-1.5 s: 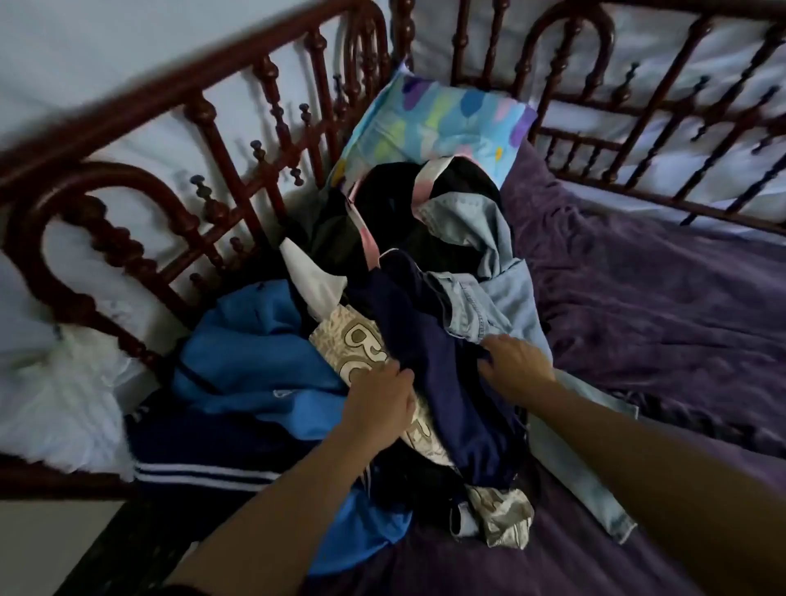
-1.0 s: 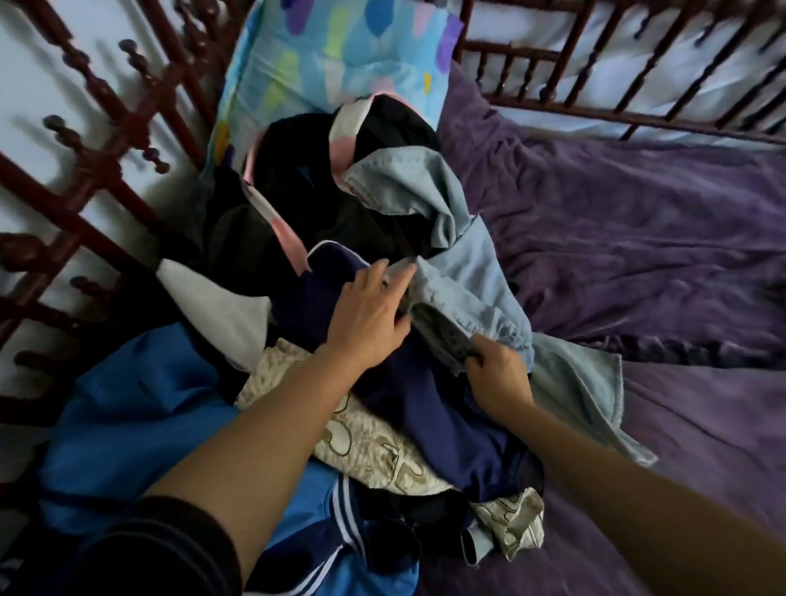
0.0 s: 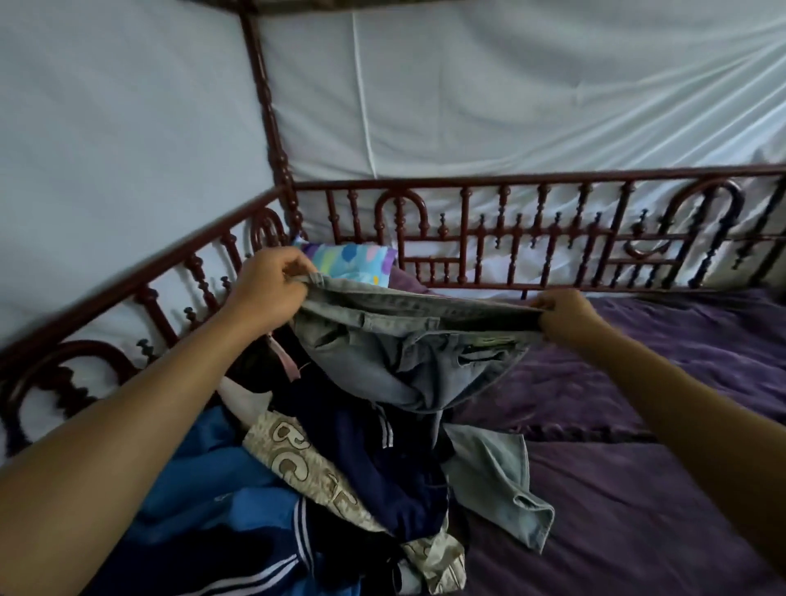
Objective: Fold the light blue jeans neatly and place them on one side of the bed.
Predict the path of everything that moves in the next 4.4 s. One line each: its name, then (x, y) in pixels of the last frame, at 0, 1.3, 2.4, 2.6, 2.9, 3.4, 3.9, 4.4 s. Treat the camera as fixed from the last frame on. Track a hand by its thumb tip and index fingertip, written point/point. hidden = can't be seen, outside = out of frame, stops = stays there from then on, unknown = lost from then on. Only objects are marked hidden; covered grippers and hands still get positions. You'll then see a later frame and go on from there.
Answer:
light blue jeans: (405, 350) (657, 386) outside outside outside (773, 576) (685, 552) (630, 535)
left hand: (299, 285)/(318, 276) (611, 208)/(593, 190) outside outside outside (633, 514)/(619, 500) (519, 491)/(507, 464) (487, 468)/(488, 440)
right hand: (536, 320)/(523, 322) outside outside outside outside outside/(778, 498) (717, 511)/(712, 484) (571, 475)/(579, 472)

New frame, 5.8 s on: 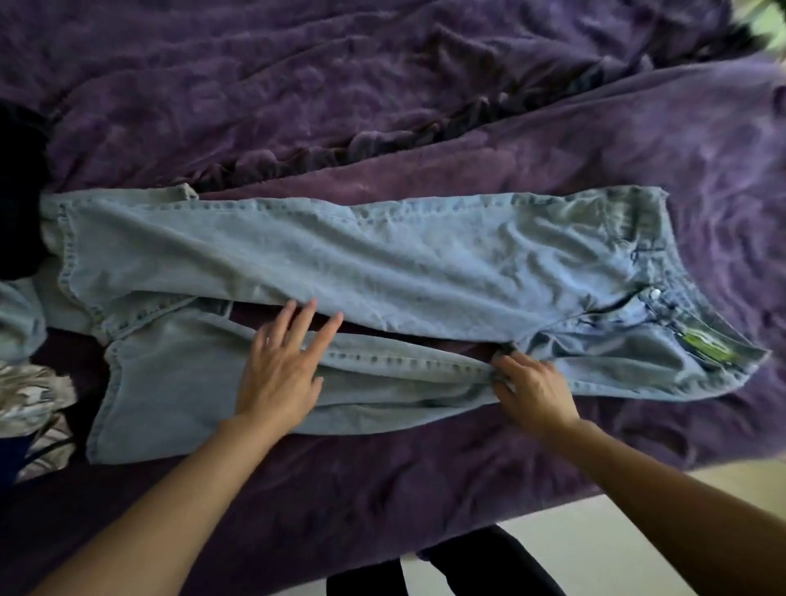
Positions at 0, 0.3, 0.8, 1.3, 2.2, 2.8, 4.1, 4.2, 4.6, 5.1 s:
light blue jeans: (418, 295) (460, 303) (455, 306) (416, 349) (365, 341) (413, 340) (467, 279) (451, 268) (422, 273) (436, 248)
left hand: (315, 381)/(327, 321) (332, 476)/(348, 456) (239, 456)/(233, 432) (118, 469)/(118, 454) (109, 476)/(73, 472) (272, 494)/(284, 459) (402, 240)/(395, 248) (390, 209)/(386, 218) (376, 228)/(357, 238) (293, 393)/(260, 374)
right hand: (494, 382)/(494, 365) (547, 496)/(542, 485) (444, 412)/(439, 409) (454, 309)/(452, 304) (226, 528)/(207, 516) (455, 437)/(452, 408) (696, 228)/(703, 230) (675, 200)/(682, 203) (628, 217)/(637, 204) (421, 295)/(416, 294)

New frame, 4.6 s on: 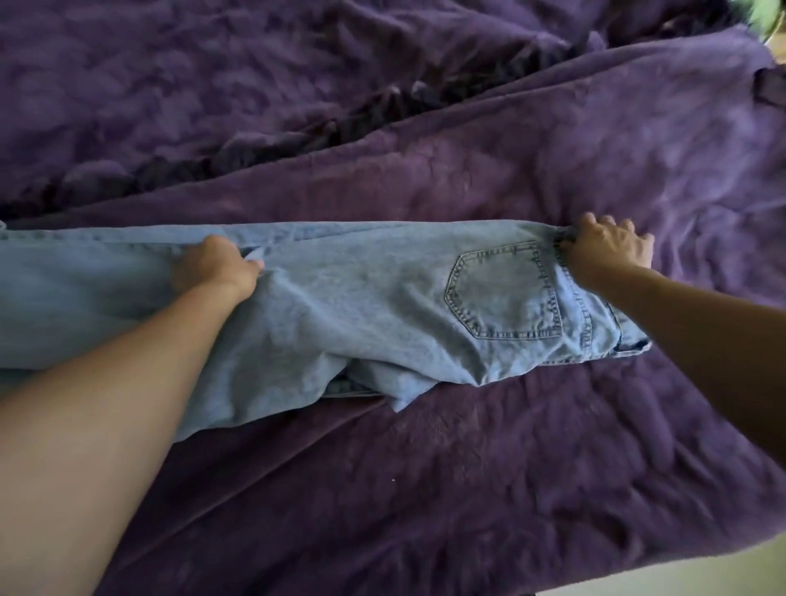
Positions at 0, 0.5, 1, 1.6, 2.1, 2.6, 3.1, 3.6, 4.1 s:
light blue jeans: (319, 313) (303, 298) (238, 319) (210, 323) (120, 309) (133, 340) (217, 332) (353, 331) (350, 321)
left hand: (262, 257)/(239, 269) (111, 494)/(61, 472) outside outside outside outside outside/(13, 291) (311, 365)/(298, 340) (415, 363)/(397, 334)
right hand: (577, 242)/(589, 225) (277, 363)/(280, 357) (199, 369)/(192, 329) (106, 282)/(128, 255) (73, 271)/(96, 228) (10, 351)/(37, 283) (213, 345)/(245, 297) (464, 352)/(470, 325) (576, 292)/(588, 294)

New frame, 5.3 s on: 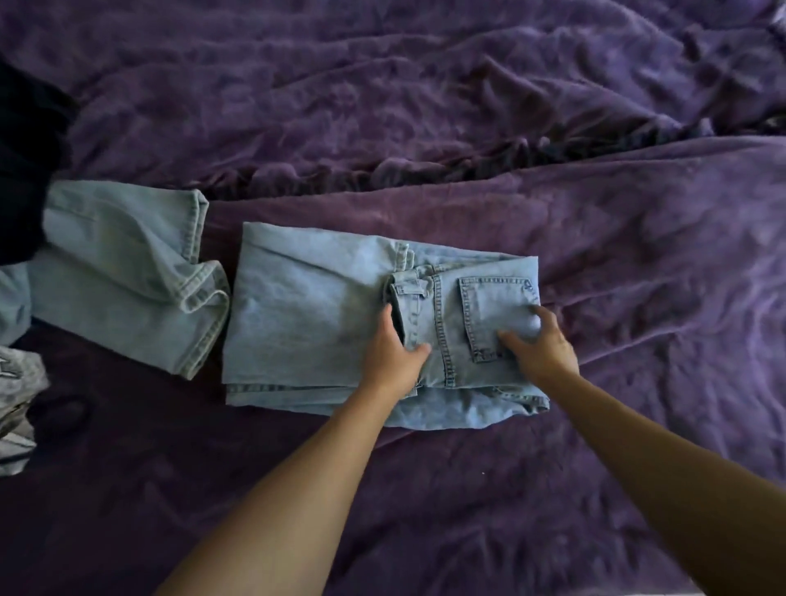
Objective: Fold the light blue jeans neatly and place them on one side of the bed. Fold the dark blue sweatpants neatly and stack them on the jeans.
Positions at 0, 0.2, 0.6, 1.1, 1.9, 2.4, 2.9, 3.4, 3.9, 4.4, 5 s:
light blue jeans: (381, 322) (388, 323) (404, 325) (412, 324) (293, 337) (299, 330) (319, 331) (717, 349) outside outside outside
left hand: (426, 341)/(398, 307) (432, 355)/(424, 309) (456, 336)/(459, 309) (420, 353)/(430, 335) (260, 363)/(266, 343) (264, 392)/(269, 357) (278, 302)/(265, 275) (639, 308)/(623, 276) outside outside outside
right hand: (501, 333)/(529, 310) (548, 334)/(556, 304) (551, 323)/(556, 319) (527, 324)/(534, 311) (292, 290)/(276, 259) (284, 260)/(295, 217) (372, 310)/(413, 277) (734, 331)/(782, 296) outside outside (679, 540)/(673, 526)

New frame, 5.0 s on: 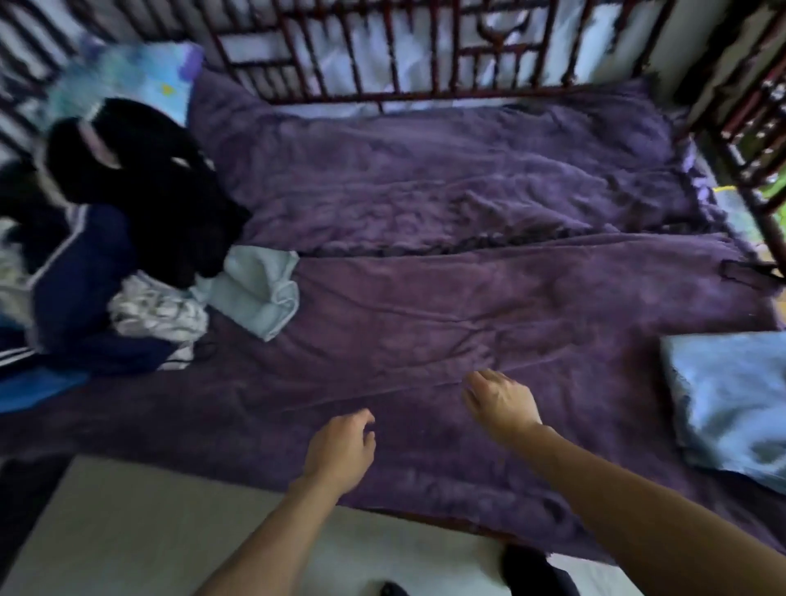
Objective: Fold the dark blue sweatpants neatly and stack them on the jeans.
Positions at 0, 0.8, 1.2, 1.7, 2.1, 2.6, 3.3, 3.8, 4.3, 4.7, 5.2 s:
dark blue sweatpants with white stripes: (83, 289) (83, 289) (83, 289) (64, 267) (51, 205) outside outside outside outside (241, 294) (549, 346)
left hand: (372, 426)/(373, 417) (50, 378)/(60, 373) outside/(8, 355) (52, 291)/(77, 273) (43, 237)/(65, 194) outside outside outside outside (336, 146)/(351, 153) (601, 254)/(599, 254)
right hand: (465, 393)/(476, 401) (171, 321)/(190, 320) (82, 330)/(101, 308) (87, 300)/(82, 300) (47, 137)/(22, 154) (74, 139)/(73, 103) outside outside outside (404, 380)/(415, 417) (689, 440)/(693, 458)

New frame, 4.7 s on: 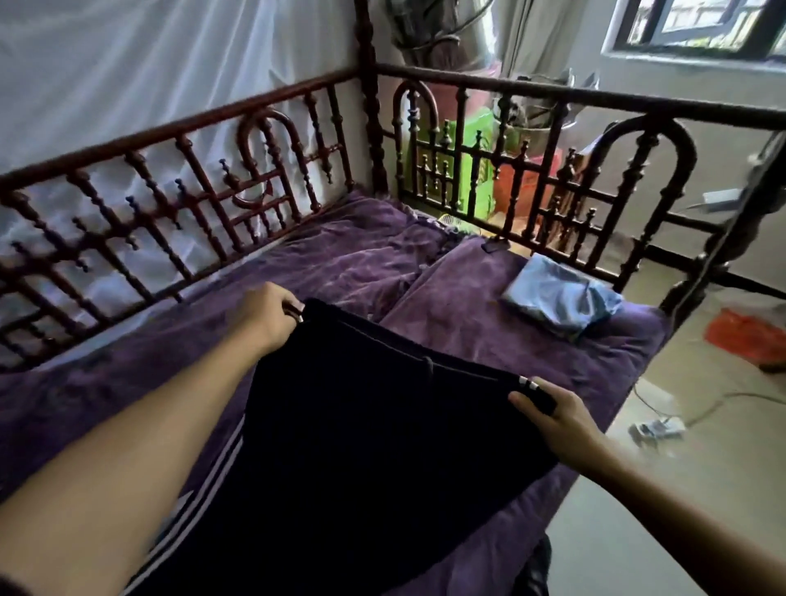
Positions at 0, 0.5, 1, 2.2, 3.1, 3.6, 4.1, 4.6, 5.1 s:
dark blue sweatpants with white stripes: (356, 467) (497, 332) (482, 340) (293, 474) (293, 474) (366, 454) (416, 447) (453, 425) (460, 422)
left hand: (288, 313)/(303, 311) (453, 273)/(451, 274) (439, 330)/(429, 325) (243, 529)/(229, 520) (207, 565)/(203, 570) outside (452, 568)/(442, 537) (468, 550)/(465, 547) outside
right hand: (510, 393)/(529, 411) (569, 323)/(578, 329) (558, 347)/(560, 326) (321, 467)/(311, 451) (316, 478)/(320, 475) (427, 541)/(425, 539) (516, 444)/(513, 443) (555, 446)/(553, 452) (534, 504)/(512, 496)

